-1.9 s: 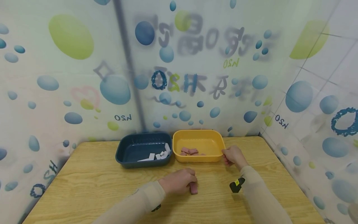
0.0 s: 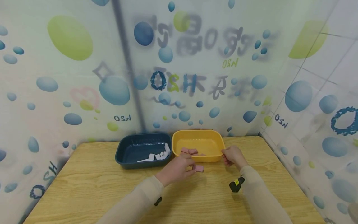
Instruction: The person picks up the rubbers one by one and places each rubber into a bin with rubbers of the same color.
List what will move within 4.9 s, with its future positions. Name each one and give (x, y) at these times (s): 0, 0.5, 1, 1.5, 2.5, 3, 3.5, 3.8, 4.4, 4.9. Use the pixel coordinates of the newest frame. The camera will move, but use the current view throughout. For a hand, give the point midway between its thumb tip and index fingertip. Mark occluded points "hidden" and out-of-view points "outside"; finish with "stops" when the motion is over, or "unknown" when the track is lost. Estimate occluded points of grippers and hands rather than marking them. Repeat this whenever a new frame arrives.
pink rectangular rubber: (199, 169) (199, 162) (198, 159) (197, 154) (198, 148) (200, 148) stops
left hand: (192, 170) (193, 166) (195, 159) (193, 157) (194, 151) (197, 150) (198, 150) (197, 151) stops

